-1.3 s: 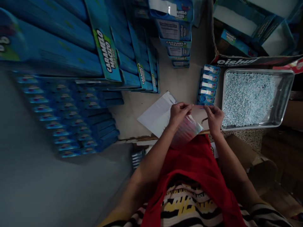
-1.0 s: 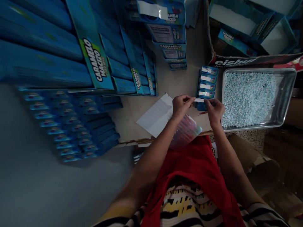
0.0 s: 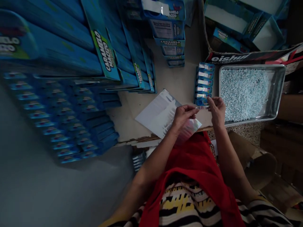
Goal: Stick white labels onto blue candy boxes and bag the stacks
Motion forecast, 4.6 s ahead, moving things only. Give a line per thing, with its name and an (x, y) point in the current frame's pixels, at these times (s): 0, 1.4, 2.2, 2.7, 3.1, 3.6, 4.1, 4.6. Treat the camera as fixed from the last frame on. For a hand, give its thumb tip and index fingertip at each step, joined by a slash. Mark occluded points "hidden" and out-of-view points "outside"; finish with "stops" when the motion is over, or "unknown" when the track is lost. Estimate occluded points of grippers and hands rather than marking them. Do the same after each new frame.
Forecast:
holographic label sheet: (167, 118) (167, 118) (167, 118) (174, 118) (156, 138) (39, 135) (82, 120) (82, 120)
left hand: (199, 109)/(195, 109) (195, 87)/(191, 86) (187, 99)/(186, 96) (158, 109)/(151, 105) (131, 127)/(134, 129) outside outside (181, 73)/(163, 65)
right hand: (208, 98)/(212, 100) (209, 92)/(208, 89) (212, 98)/(216, 90) (189, 121)/(186, 111) unknown

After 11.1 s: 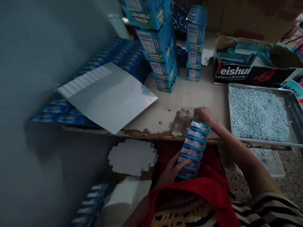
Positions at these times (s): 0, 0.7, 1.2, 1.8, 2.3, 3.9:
tray of blue candy boxes: (193, 149) (195, 142) (195, 142) (195, 142) (195, 142) (201, 148)
clear plastic bag: (194, 110) (199, 110) (197, 112) (195, 102) (197, 99) (201, 143)
left hand: (188, 178)/(189, 162) (187, 113)/(191, 114) (185, 122)/(188, 124) (185, 125)/(187, 128) (183, 130)/(181, 132) (191, 170)/(188, 149)
right hand: (191, 118)/(194, 116) (204, 117)/(202, 116) (208, 125)/(207, 129) (210, 130)/(207, 132) (208, 134)/(206, 133) (210, 176)/(209, 179)

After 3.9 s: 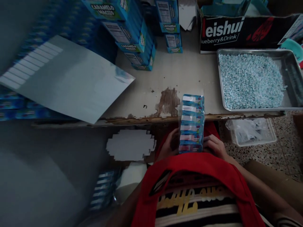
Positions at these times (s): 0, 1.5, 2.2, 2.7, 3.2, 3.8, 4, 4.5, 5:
tray of blue candy boxes: (192, 124) (194, 94) (193, 96) (194, 96) (194, 98) (209, 55) (208, 58) stops
tray of blue candy boxes: outside outside outside outside outside outside outside outside (174, 102)
clear plastic bag: (192, 120) (195, 94) (194, 96) (194, 96) (195, 100) (209, 56) (208, 59) stops
left hand: (184, 146)/(180, 128) (198, 121)/(205, 115) (196, 121)/(191, 105) (196, 122)/(192, 105) (178, 102)/(173, 88) (212, 51)/(206, 45) (185, 21)/(161, 12) outside (183, 119)/(153, 100)
right hand: (202, 148)/(202, 151) (190, 54)/(196, 64) (183, 65)/(191, 69) (184, 60)/(191, 68) (206, 75)/(208, 71) (214, 44)/(213, 42) (212, 52)/(216, 42) (213, 20)/(205, 23) (133, 49)/(149, 56)

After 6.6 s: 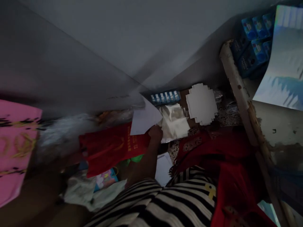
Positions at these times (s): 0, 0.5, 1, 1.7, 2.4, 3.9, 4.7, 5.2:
tray of blue candy boxes: hidden outside outside (287, 191) (281, 191) stops
clear plastic bag: (171, 122) (238, 124) (280, 147) outside outside outside outside (299, 178)
left hand: (162, 126)/(160, 128) (234, 132)/(226, 127) outside (296, 222)/outside outside outside (287, 167)/(278, 158) (263, 176)/(262, 175)

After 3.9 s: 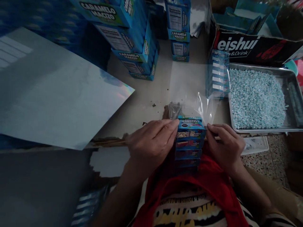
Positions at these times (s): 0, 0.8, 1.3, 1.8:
clear plastic bag: (193, 95) (187, 88) (187, 121) (187, 142)
left hand: (175, 128)/(183, 122) (176, 126)/(172, 125) (177, 152)/(178, 149) (182, 173)/(174, 153)
right hand: (208, 126)/(204, 129) (203, 133)/(198, 133) (203, 161)/(202, 163) (203, 177)/(203, 161)

